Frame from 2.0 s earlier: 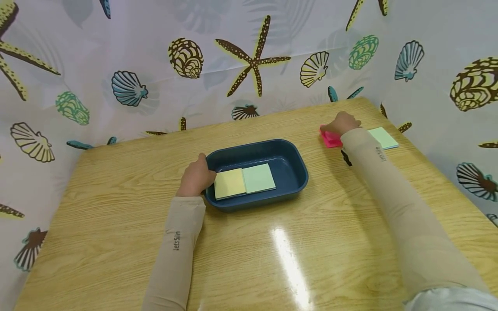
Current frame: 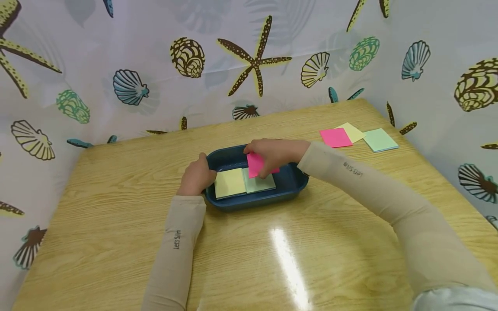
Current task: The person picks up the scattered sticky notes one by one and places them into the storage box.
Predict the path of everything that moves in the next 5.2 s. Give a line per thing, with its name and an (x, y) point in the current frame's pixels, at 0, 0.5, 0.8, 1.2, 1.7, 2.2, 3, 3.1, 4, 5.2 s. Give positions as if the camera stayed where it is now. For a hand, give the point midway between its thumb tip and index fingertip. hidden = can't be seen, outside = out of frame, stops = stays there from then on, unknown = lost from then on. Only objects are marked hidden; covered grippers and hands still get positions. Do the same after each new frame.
pink sticky note pad: (258, 166) (261, 180) (260, 183) (259, 183) (259, 183) (263, 179) stops
right hand: (252, 164) (254, 179) (253, 181) (251, 181) (250, 182) (247, 174) (321, 126) (325, 132) (331, 137) (325, 135)

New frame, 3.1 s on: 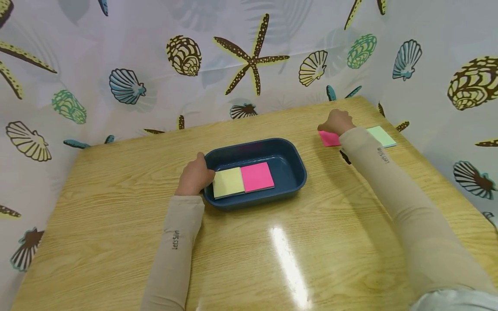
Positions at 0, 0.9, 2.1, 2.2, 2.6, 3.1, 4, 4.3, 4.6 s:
pink sticky note pad: (330, 138) (332, 136) (325, 130) (322, 128) (302, 118) (272, 129) (254, 170) (253, 176) (253, 178)
right hand: (322, 130) (327, 135) (321, 133) (319, 130) (300, 122) (273, 136) (258, 173) (255, 175) (253, 176)

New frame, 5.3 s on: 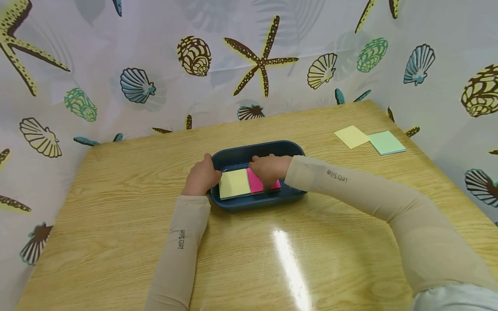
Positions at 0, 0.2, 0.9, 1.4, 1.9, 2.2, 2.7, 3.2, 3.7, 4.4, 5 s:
yellow sticky note pad: (352, 136) (352, 136) (352, 136) (352, 136) (352, 136) (350, 135) (346, 139) (342, 136) (340, 135) (320, 125) (286, 130)
right hand: (259, 179) (258, 180) (263, 182) (275, 138) (333, 132) (347, 138) (341, 136) (339, 138) (338, 137) (320, 129) (286, 133)

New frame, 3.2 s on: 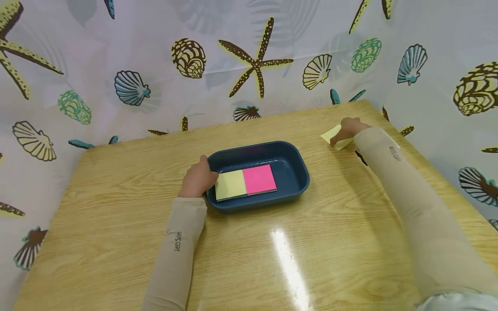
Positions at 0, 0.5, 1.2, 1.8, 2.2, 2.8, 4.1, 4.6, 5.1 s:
yellow sticky note pad: (336, 136) (334, 135) (313, 125) (279, 130) (265, 149) (257, 171) (255, 181) (256, 181) (260, 179)
right hand: (334, 138) (334, 137) (315, 130) (281, 134) (269, 150) (261, 172) (258, 179) (258, 179) (265, 140)

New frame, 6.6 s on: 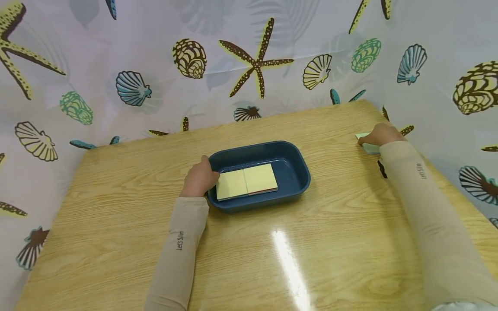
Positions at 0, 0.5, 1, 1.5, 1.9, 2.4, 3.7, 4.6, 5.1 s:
light green sticky note pad: (369, 143) (359, 142) (351, 131) (319, 115) (289, 120) (261, 154) (254, 180) (256, 180) (260, 177)
right hand: (361, 144) (349, 138) (346, 131) (315, 114) (288, 122) (261, 156) (260, 182) (259, 184) (279, 125)

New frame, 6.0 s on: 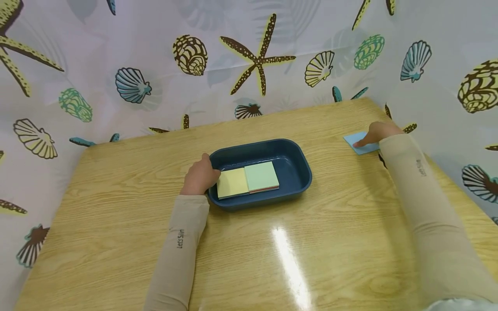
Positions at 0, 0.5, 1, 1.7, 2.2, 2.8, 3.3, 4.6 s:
blue sticky note pad: (360, 143) (360, 143) (359, 142) (356, 140) (330, 124) (273, 137) (256, 164) (256, 176)
right hand: (359, 141) (359, 141) (356, 140) (352, 142) (326, 129) (273, 139) (259, 164) (256, 174)

